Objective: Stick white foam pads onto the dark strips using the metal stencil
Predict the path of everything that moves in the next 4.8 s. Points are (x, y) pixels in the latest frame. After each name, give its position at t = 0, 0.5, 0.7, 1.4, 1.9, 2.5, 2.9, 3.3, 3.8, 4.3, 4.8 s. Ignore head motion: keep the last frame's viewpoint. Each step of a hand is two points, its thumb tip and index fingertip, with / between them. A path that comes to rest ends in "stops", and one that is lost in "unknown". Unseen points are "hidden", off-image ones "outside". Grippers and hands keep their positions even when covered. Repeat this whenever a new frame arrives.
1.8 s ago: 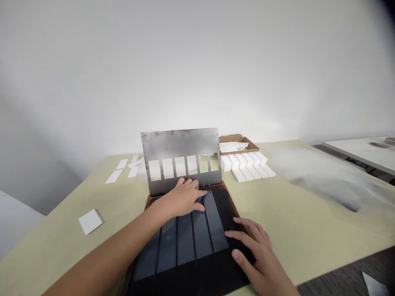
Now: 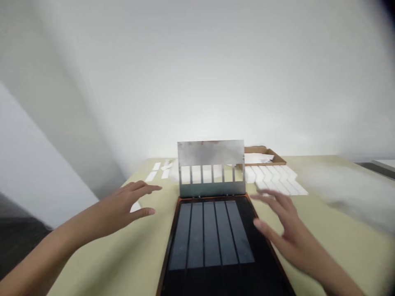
hinged metal stencil: (212, 169) (214, 176) (206, 220) (215, 244) (221, 242) stops
white foam pad: (135, 207) (138, 213) (138, 215) (176, 227) (184, 228) (197, 225) (204, 224) (210, 226) stops
left hand: (153, 208)/(159, 188) (141, 216)/(142, 207) (142, 216)/(143, 207) (172, 244)/(187, 214) (178, 242)/(196, 213) (195, 239)/(209, 212) (205, 239)/(214, 206) (208, 241)/(216, 209) (207, 239)/(214, 209) (208, 237)/(216, 212) (206, 237)/(215, 213)
right hand: (254, 216)/(250, 195) (211, 149)/(214, 152) (226, 240)/(215, 224) outside/(228, 275) (285, 258)/(280, 239) (285, 256)/(279, 240) (284, 257)/(278, 242) (284, 257)/(278, 240) stops

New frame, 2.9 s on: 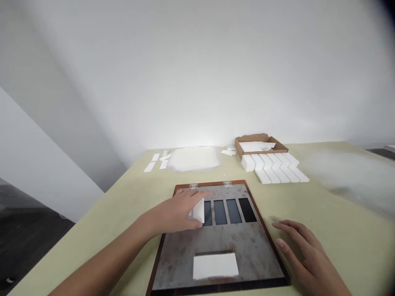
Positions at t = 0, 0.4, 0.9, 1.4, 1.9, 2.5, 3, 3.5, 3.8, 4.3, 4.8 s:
white foam pad: (199, 211) (205, 213) stops
left hand: (199, 225)/(210, 194) (203, 227)/(211, 197) (201, 225)/(210, 197) (202, 223)/(211, 199) (201, 223)/(210, 201) (202, 231)/(213, 219) (201, 231)/(214, 218) (201, 231)/(214, 218) (201, 232)/(215, 218) (195, 225)/(204, 211) (195, 225)/(203, 208)

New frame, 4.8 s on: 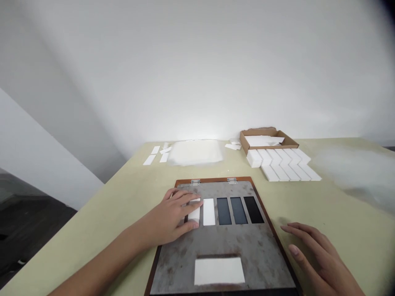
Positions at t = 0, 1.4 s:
left hand: (196, 224)/(205, 206) (181, 233)/(192, 209)

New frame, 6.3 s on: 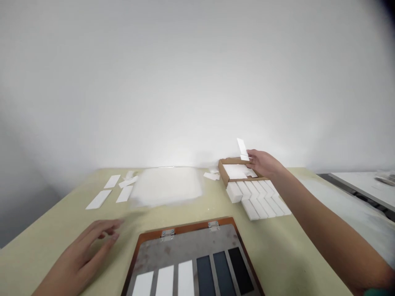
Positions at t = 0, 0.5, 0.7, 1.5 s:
white foam pad: (243, 150) (66, 284) outside outside
left hand: (113, 238)/(121, 226) (55, 225)/(48, 210) (41, 209)/(36, 201) (76, 218)/(73, 207)
right hand: (242, 153)/(241, 153) (94, 260)/(108, 244) (93, 261)/(104, 236) (97, 277)/(74, 246)

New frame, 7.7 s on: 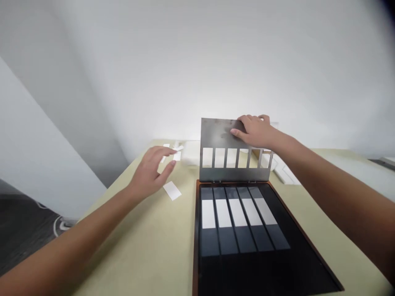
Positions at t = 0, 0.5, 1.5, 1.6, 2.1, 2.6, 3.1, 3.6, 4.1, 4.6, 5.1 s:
dark translucent strip: (209, 220) (209, 220) (210, 212) (210, 211) (209, 210) (209, 211) (210, 213) (209, 211) (209, 211) (210, 214) (210, 216)
left hand: (175, 166)/(176, 159) (193, 219)/(204, 211) (198, 262)/(210, 237) (199, 253)/(209, 233) (202, 241)/(210, 227) (198, 226)/(208, 217) (197, 227)/(205, 215) (201, 242)/(213, 224) (201, 241)/(213, 223) (200, 239)/(211, 225) (198, 231)/(211, 224)
right hand: (232, 125)/(238, 125) (208, 211)/(209, 183) (217, 209)/(205, 199) (221, 210)/(205, 199) (215, 222)/(204, 198) (207, 224)/(204, 196) (206, 217)/(201, 200) (213, 207)/(201, 200) (208, 207)/(210, 201) (216, 209)/(212, 213) (219, 210)/(213, 213)

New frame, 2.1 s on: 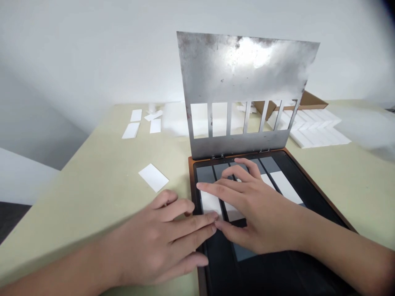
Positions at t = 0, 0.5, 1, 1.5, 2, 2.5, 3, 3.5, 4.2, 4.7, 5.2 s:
left hand: (206, 253)/(216, 228) (196, 228)/(210, 212) (195, 231)/(205, 210) (205, 258)/(219, 225) (204, 255)/(220, 224) (202, 253)/(216, 226) (198, 236)/(216, 223) (198, 237)/(216, 223) (199, 244)/(217, 223) (224, 229)/(216, 231) (222, 240)/(236, 215)
right hand: (221, 219)/(200, 188) (210, 226)/(200, 184) (207, 212)/(196, 189) (216, 195)/(197, 189) (208, 196)/(209, 186) (220, 197)/(215, 204) (225, 197)/(215, 204) (225, 196)/(216, 206) (217, 206)/(216, 213) (247, 190)/(243, 195) (241, 195)/(236, 197)

